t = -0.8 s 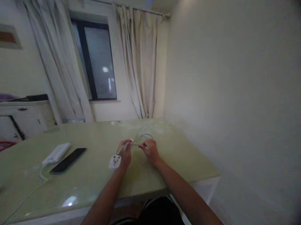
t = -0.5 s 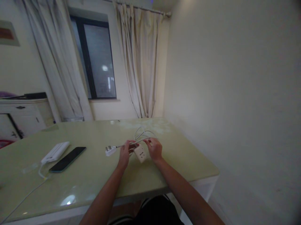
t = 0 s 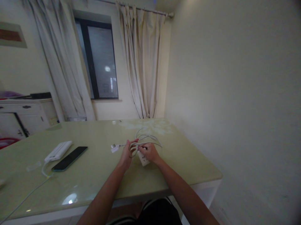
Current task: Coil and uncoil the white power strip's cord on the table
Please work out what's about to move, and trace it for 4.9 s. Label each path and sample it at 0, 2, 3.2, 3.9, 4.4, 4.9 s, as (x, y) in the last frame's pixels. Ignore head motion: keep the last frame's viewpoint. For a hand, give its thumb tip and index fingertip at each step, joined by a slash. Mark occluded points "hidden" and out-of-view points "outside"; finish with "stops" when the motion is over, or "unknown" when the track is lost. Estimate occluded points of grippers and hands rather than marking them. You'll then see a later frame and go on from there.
white power strip with cord: (142, 154) (174, 133) (151, 154) (147, 161) (150, 158) (147, 156)
left hand: (130, 139)/(136, 141) (90, 127)/(94, 130) (146, 145)/(148, 141) (136, 144)/(134, 141) (140, 150)/(136, 154) (149, 168)/(143, 153)
right hand: (139, 147)/(138, 151) (168, 130)/(169, 132) (147, 143)/(147, 144) (142, 142)/(141, 150) (147, 140)/(149, 143) (150, 140)/(151, 141)

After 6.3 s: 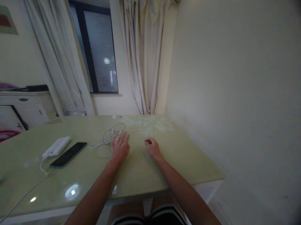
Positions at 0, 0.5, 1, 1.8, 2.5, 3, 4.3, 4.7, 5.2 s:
white power strip with cord: (115, 137) (106, 142) (107, 142) (107, 142) (107, 142) (107, 142) (129, 147) (144, 153) (149, 153)
left hand: (126, 144)/(130, 135) (123, 144)/(121, 141) (153, 148)/(154, 147) (148, 149)/(151, 147) (148, 148)/(152, 148) (148, 148)/(152, 148) (129, 136)/(126, 134) (138, 138)/(139, 140) (134, 138)/(135, 141)
right hand: (146, 142)/(145, 142) (145, 142)/(144, 142) (140, 153)/(136, 149) (137, 154)/(135, 151) (137, 154)/(134, 150) (138, 155)/(135, 151) (142, 144)/(141, 142) (145, 142)/(146, 138) (145, 142)/(145, 138)

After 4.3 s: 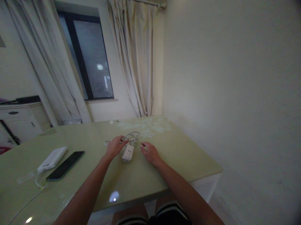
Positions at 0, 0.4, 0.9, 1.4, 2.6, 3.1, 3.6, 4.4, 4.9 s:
white power strip with cord: (128, 151) (144, 155) (148, 155) (149, 153) (147, 152) (140, 149) (143, 144) (142, 142) (137, 139)
left hand: (127, 140)/(124, 138) (136, 141)/(138, 143) (132, 142)/(133, 145) (136, 144)/(137, 142) (136, 147)/(136, 140) (126, 144)/(128, 137) (133, 145)/(137, 141) (137, 146)/(137, 136) (133, 142)/(128, 138)
right hand: (141, 147)/(140, 144) (144, 144)/(144, 140) (144, 144)/(143, 140) (148, 139)/(149, 138) (142, 148)/(143, 136) (138, 158)/(139, 140) (141, 151)/(142, 142) (142, 151)/(146, 135) (144, 144)/(148, 133)

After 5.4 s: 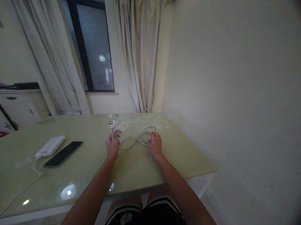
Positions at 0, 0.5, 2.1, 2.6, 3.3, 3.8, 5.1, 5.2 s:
white power strip with cord: (124, 128) (140, 132) (162, 123) (163, 127) (146, 130) (155, 131) (147, 137) (146, 137)
left hand: (117, 132)/(119, 132) (139, 143)/(141, 138) unknown
right hand: (149, 140)/(147, 131) (136, 144)/(135, 141) (163, 130)/(160, 133) (152, 132)/(153, 133) (155, 130)/(149, 134) (150, 134)/(162, 129) (145, 137)/(147, 134) (145, 137)/(147, 135)

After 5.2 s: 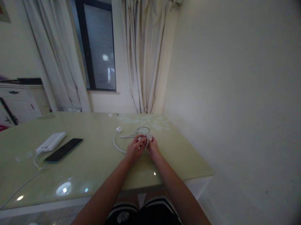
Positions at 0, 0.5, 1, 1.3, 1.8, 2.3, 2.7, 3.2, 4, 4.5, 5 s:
white power strip with cord: (146, 138) (138, 140) (127, 135) (125, 136) (132, 138) (129, 136) (123, 130) (116, 132) (133, 132) (139, 129) (146, 135)
left hand: (145, 143)/(147, 138) (140, 139)/(138, 137) (128, 137)/(117, 131) (121, 135)/(120, 132) (129, 134)/(131, 133) (127, 134)/(128, 130) (126, 133)/(122, 128) (116, 132)/(120, 131) (133, 133)/(134, 131) (128, 135)/(125, 131) (136, 139)/(130, 134)
right hand: (145, 138)/(147, 136) (143, 137)/(142, 136) (158, 136)/(159, 136) (158, 135)/(157, 136) (157, 137)/(161, 131) (148, 133)/(146, 126) (147, 133)/(140, 125) (144, 131)/(143, 129) (131, 131)/(128, 123) (137, 130)/(138, 124) (145, 137)/(145, 133)

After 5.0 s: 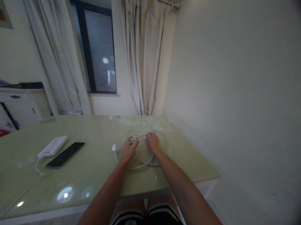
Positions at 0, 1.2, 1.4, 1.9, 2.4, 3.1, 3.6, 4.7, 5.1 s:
left hand: (138, 141)/(132, 136) (136, 148)/(134, 141) (130, 168)/(132, 157) (140, 141)/(138, 140) (150, 139)/(156, 130) (134, 139)/(133, 138) (133, 140)/(134, 139) (130, 138)/(129, 135) (132, 139)/(133, 136)
right hand: (147, 139)/(146, 135) (164, 140)/(163, 138) (163, 139)/(163, 137) (160, 137)/(158, 139) (154, 129)/(151, 128) (150, 130)/(146, 132) (143, 141)/(138, 142) (138, 145)/(134, 145) (136, 149)/(132, 152)

